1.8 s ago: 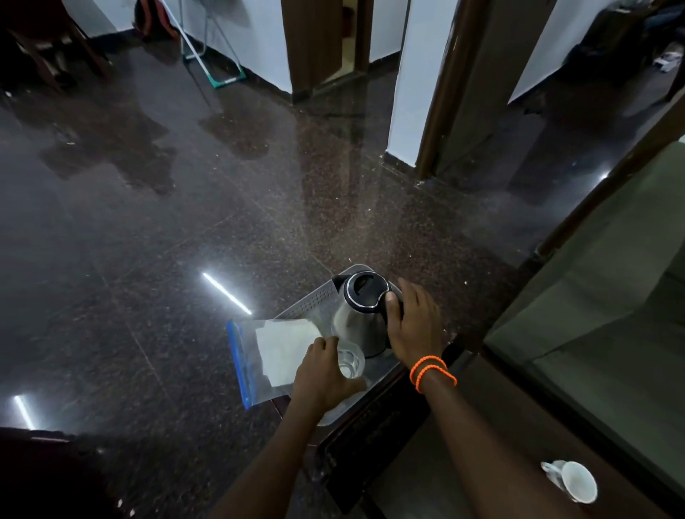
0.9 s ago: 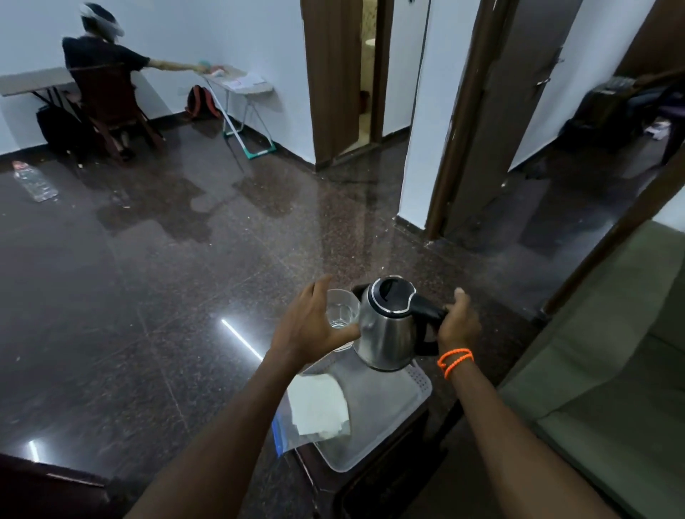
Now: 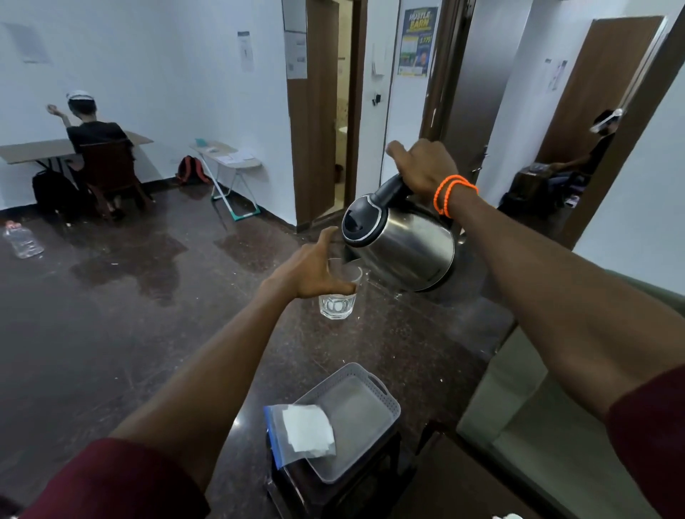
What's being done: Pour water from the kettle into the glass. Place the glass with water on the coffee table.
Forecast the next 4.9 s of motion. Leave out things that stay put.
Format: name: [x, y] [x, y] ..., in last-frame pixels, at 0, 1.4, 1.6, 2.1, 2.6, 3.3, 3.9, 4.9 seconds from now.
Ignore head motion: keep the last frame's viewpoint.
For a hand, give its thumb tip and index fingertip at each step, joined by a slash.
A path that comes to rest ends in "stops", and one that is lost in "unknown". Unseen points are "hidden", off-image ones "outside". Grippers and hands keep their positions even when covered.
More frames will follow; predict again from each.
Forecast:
steel electric kettle: [402, 243] [417, 235] [416, 234] [409, 230] [413, 229] [409, 241] [390, 287] [363, 387]
clear drinking glass: [339, 290] [353, 295] [352, 296] [349, 293] [355, 295] [352, 298] [341, 306] [333, 375]
left hand: [357, 288]/[339, 228] [367, 293]/[344, 232] [367, 294]/[344, 234] [363, 292]/[343, 234] [368, 294]/[347, 236] [362, 298]/[340, 240] [354, 310]/[323, 255] [343, 392]/[321, 350]
right hand: [394, 144]/[405, 174] [374, 149]/[407, 172] [372, 150]/[406, 171] [366, 148]/[399, 170] [368, 151]/[404, 171] [369, 163]/[403, 185] [428, 219]/[426, 242] [396, 370]/[387, 379]

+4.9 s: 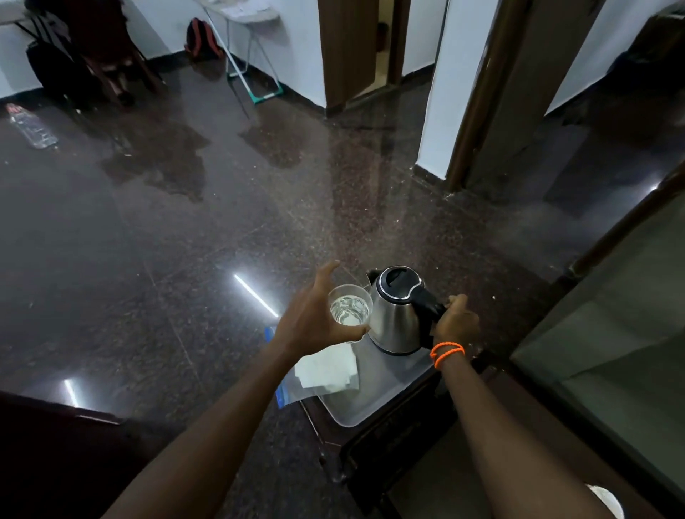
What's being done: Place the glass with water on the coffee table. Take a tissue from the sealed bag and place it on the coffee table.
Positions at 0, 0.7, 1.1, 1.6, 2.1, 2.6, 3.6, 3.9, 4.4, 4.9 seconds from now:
clear drinking glass: [349, 309] [401, 338] [568, 401] outside outside outside outside stops
zip bag of tissues with blue seal: [318, 369] [318, 369] [318, 369] [318, 369] [318, 369] [318, 369] [318, 369] [318, 369] [321, 355] [355, 340]
left hand: [369, 330]/[336, 262] [418, 365]/[398, 290] [608, 452]/[573, 335] outside outside outside [426, 406]/[415, 389] [327, 380]/[321, 368] [292, 359]/[291, 355] [367, 354]/[345, 326]
right hand: [456, 297]/[439, 309] [450, 342]/[451, 325] [547, 452]/[579, 396] outside outside outside [430, 433]/[448, 389] [336, 404]/[344, 369] [314, 383]/[315, 366] [374, 329]/[376, 338]

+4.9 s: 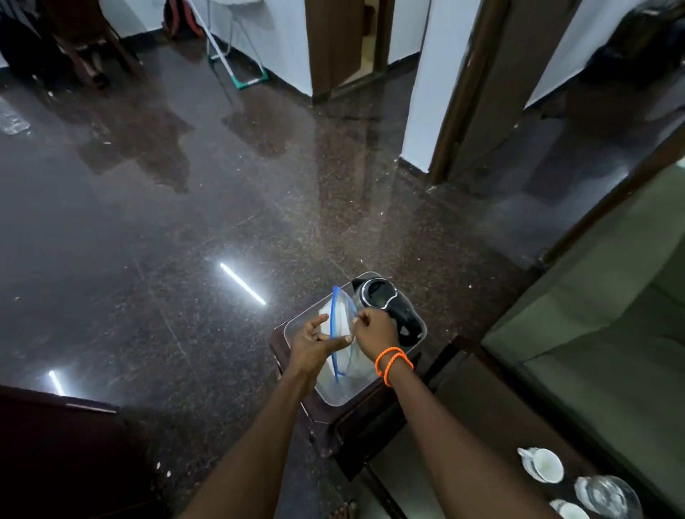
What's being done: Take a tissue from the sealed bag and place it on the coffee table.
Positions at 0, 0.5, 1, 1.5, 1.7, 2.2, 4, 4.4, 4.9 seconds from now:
zip bag of tissues with blue seal: [340, 332] [465, 343] [598, 398] [662, 466] [683, 487] outside outside outside outside
left hand: [351, 346]/[331, 321] [430, 335]/[434, 346] [610, 410]/[576, 386] [657, 456]/[652, 443] [676, 477]/[670, 465] outside outside outside outside
right hand: [357, 323]/[358, 332] [521, 345]/[518, 344] outside outside outside outside outside outside outside

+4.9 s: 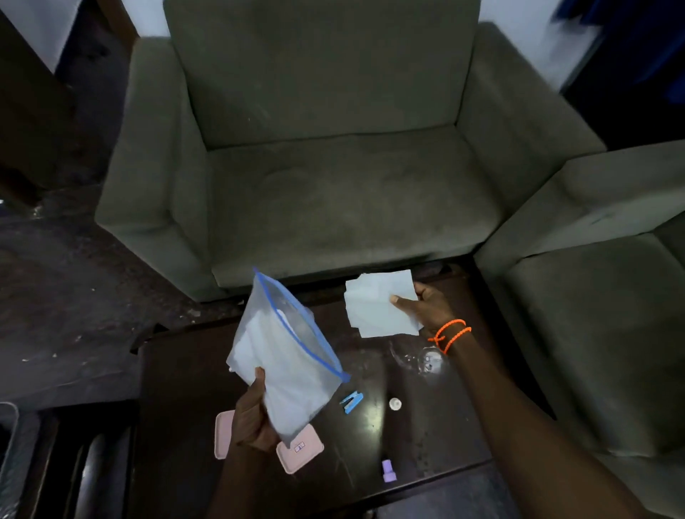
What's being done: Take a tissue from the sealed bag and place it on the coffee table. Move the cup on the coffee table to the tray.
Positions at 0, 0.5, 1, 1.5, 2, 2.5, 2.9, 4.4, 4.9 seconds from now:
zip bag of tissues with blue seal: [285, 358] [292, 365] [358, 345] [459, 390] [456, 409] [460, 404] stops
white tissue: [381, 304] [362, 340] stops
white cup: [252, 359] [252, 359] [252, 359] [252, 359] [252, 359] [252, 359] [252, 359] outside outside
white cup: [292, 371] [292, 371] [292, 371] [292, 371] [292, 371] [292, 371] [292, 371] outside outside
left hand: [266, 364]/[291, 355] [278, 364]/[296, 357] [334, 353]/[335, 342] [421, 403]/[420, 402] [417, 423]/[414, 416] [276, 415]/[280, 412] [234, 404]/[215, 391] outside outside
right hand: [391, 304]/[393, 294] [370, 340]/[375, 331] [387, 307]/[379, 315] [465, 351]/[467, 352] [463, 382]/[452, 359] [330, 392]/[325, 377] [275, 384]/[295, 367] outside outside

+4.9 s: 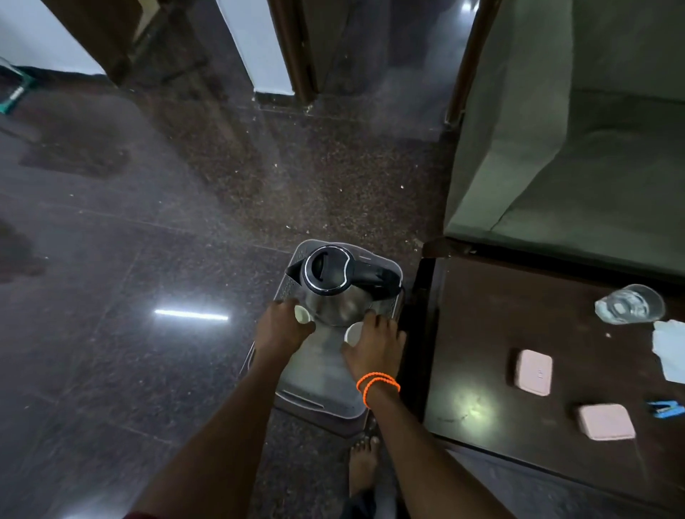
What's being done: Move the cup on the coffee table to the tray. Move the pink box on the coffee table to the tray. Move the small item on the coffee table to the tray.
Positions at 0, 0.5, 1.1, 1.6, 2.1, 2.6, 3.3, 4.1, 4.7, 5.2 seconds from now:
pink box: [534, 372] [534, 372] [534, 372] [538, 374] [531, 377] [385, 362] [293, 360] stops
pink box: [606, 422] [606, 422] [606, 422] [600, 416] [575, 402] [434, 364] [320, 365] [327, 370] stops
left hand: [315, 326]/[301, 312] [314, 325]/[293, 298] [482, 386]/[457, 355] [541, 405]/[543, 353] [538, 409]/[539, 360] [390, 403]/[385, 341] [294, 394]/[293, 333] [331, 378]/[317, 338] [640, 456]/[621, 410] outside
right hand: [345, 350]/[365, 327] [340, 346]/[368, 321] [508, 398]/[522, 387] [581, 428]/[623, 414] [563, 429]/[598, 386] [436, 408]/[439, 345] [324, 392]/[324, 347] [347, 396]/[360, 350] [649, 460]/[667, 426] outside

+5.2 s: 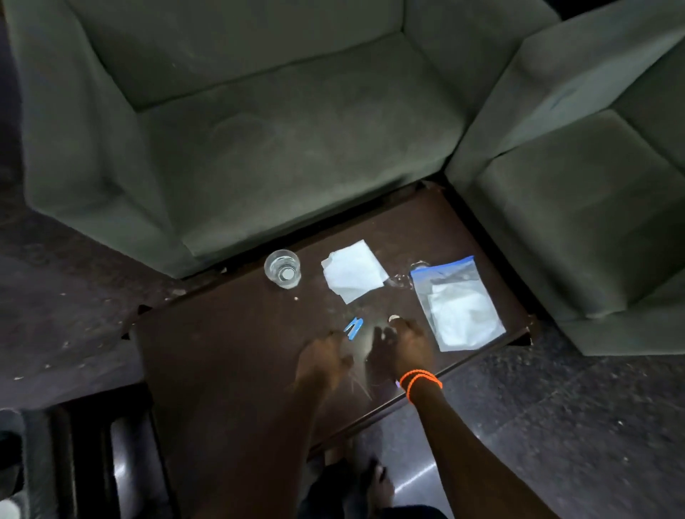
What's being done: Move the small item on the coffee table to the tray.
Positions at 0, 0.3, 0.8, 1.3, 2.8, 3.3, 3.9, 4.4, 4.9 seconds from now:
small purple bottle: [400, 376] [400, 376] [382, 363] [276, 404] outside stops
small round cream item: [394, 318] [394, 318] [394, 329] [307, 366] outside stops
blue clothes peg: [353, 327] [353, 327] [353, 327] [353, 327] [353, 327] [353, 327] [353, 327] [323, 344] [117, 437]
left hand: [351, 354]/[347, 341] [410, 379]/[391, 368] [393, 375]/[382, 366] [284, 395]/[274, 415] outside [143, 448]/[130, 432] [349, 346]/[342, 328] [325, 354]/[321, 344] [102, 456]/[98, 455]
right hand: [387, 336]/[390, 329] [397, 334]/[390, 312] [398, 333]/[387, 326] [318, 382]/[301, 369] outside [194, 429]/[184, 406] [360, 339]/[350, 314] [331, 349]/[322, 334] [126, 444]/[110, 432]

